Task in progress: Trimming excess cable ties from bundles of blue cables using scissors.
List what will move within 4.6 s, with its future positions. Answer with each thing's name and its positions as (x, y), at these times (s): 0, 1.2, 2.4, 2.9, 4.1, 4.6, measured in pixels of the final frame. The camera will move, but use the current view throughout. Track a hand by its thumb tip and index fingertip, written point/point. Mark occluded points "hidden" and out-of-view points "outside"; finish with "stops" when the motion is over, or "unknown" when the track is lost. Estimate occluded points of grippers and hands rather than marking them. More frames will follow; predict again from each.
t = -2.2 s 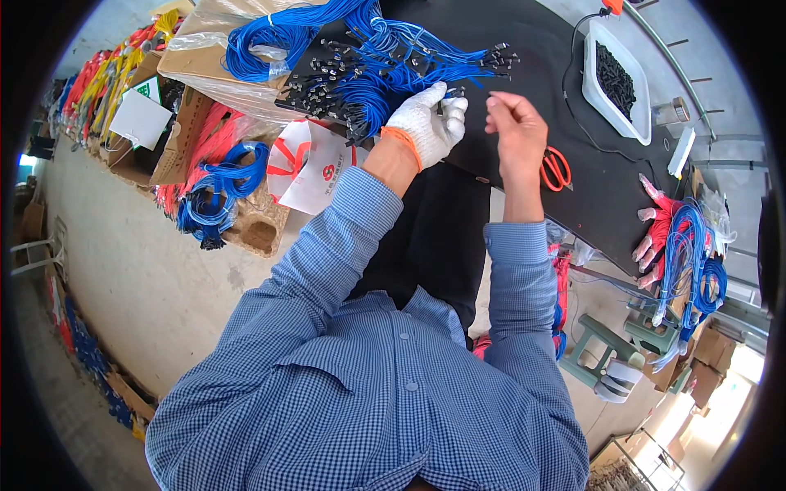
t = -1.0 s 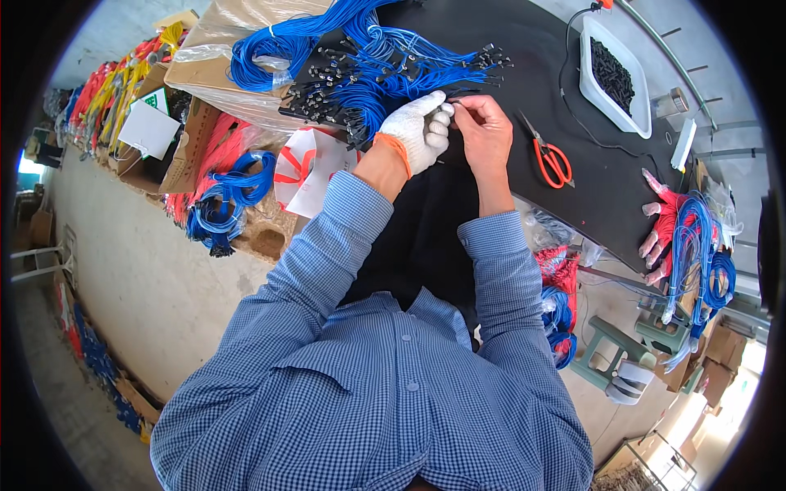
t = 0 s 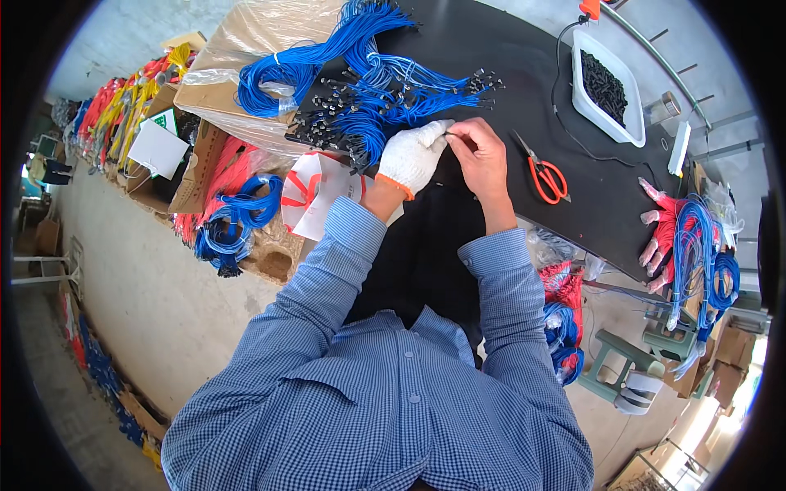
orange-handled scissors: (540, 171) (528, 179) (469, 160) (480, 160) (457, 165) (472, 159)
small black cable sleeve: (447, 134) (449, 121) (452, 122) (450, 129) (448, 122) (451, 117)
right hand: (450, 136)/(452, 132) (529, 193)/(535, 173) (474, 181)/(474, 155) (492, 173)/(486, 149) (462, 186)/(463, 165) (471, 177)/(475, 157)

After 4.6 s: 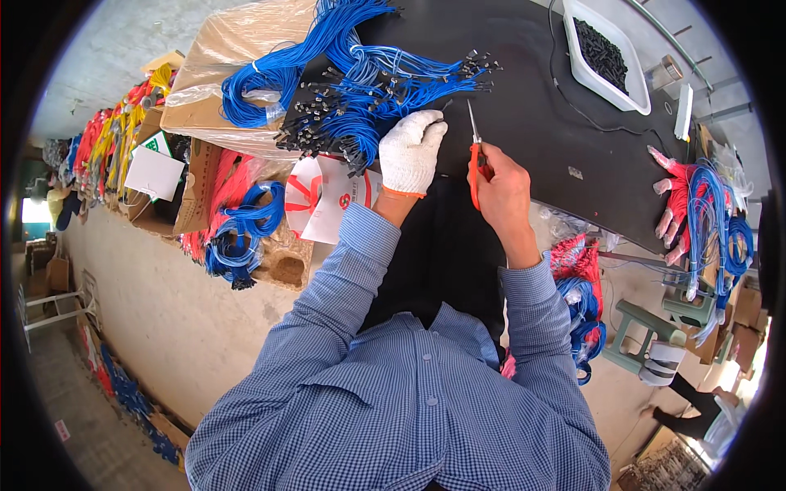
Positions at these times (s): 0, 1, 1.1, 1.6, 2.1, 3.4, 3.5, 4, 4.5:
small black cable sleeve: (447, 104) (436, 122) (436, 122) (450, 113) (448, 116) hidden hidden hidden hidden
left hand: (441, 127)/(440, 117) (436, 134)/(434, 126) (438, 135)/(437, 126) (439, 135)/(440, 125) (439, 133)/(439, 125) (430, 138)/(439, 130) stops
right hand: (476, 165)/(478, 144) (495, 156)/(479, 135) (495, 157)/(480, 137) (496, 162)/(488, 140) (482, 176)/(478, 153) unknown

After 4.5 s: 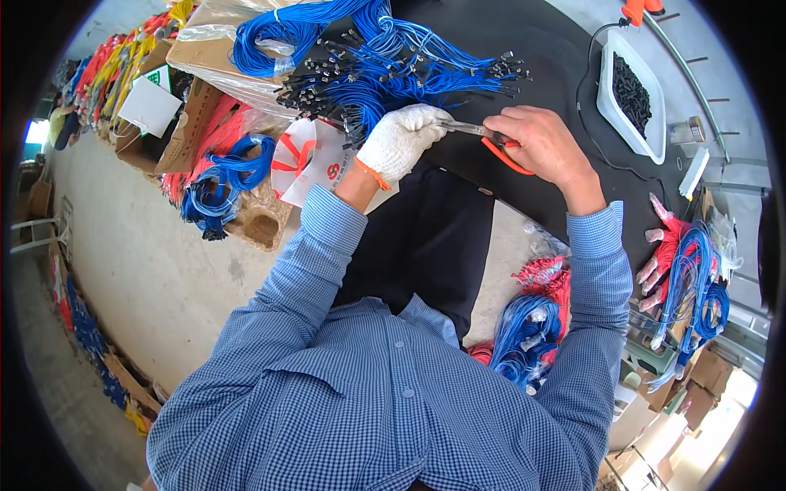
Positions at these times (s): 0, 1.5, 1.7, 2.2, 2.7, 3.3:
orange-handled scissors: (489, 136) (548, 164) stops
left hand: (439, 132)/(448, 126) (425, 151)/(435, 137) (420, 150)/(420, 119) (431, 130)/(407, 85) (448, 134)/(446, 85) (449, 125)/(445, 81)
right hand: (510, 144)/(494, 125) (498, 276)/(478, 273) (520, 179)/(506, 169) (445, 92)/(467, 54) (452, 96)/(455, 72) (448, 94)/(453, 72)

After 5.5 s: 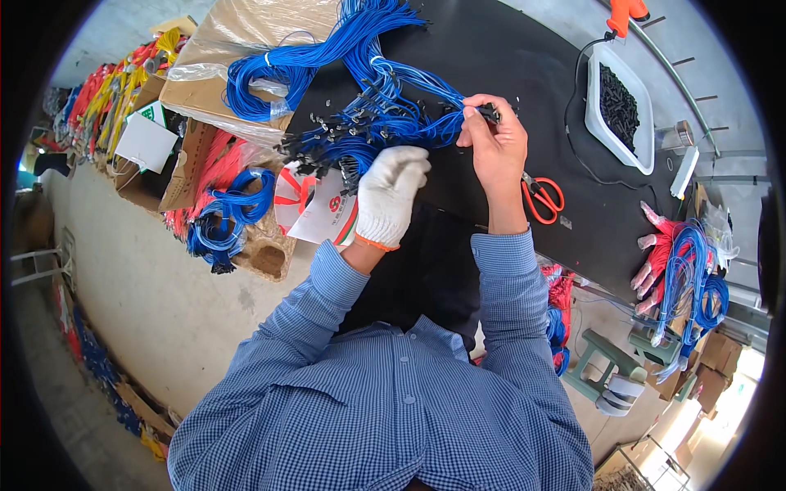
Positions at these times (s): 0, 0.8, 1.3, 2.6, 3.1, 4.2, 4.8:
left hand: (423, 171)/(429, 153) (399, 147)/(394, 142) (418, 165)/(412, 159) (422, 166)/(422, 164) (414, 174)/(416, 166) (416, 177)/(414, 150) (429, 156)/(433, 129)
right hand: (468, 109)/(466, 102) (479, 119)/(475, 114) (462, 111)/(459, 103) (462, 137)/(458, 115) (444, 156)/(442, 125) (438, 147)/(447, 135) (454, 162)/(453, 122)

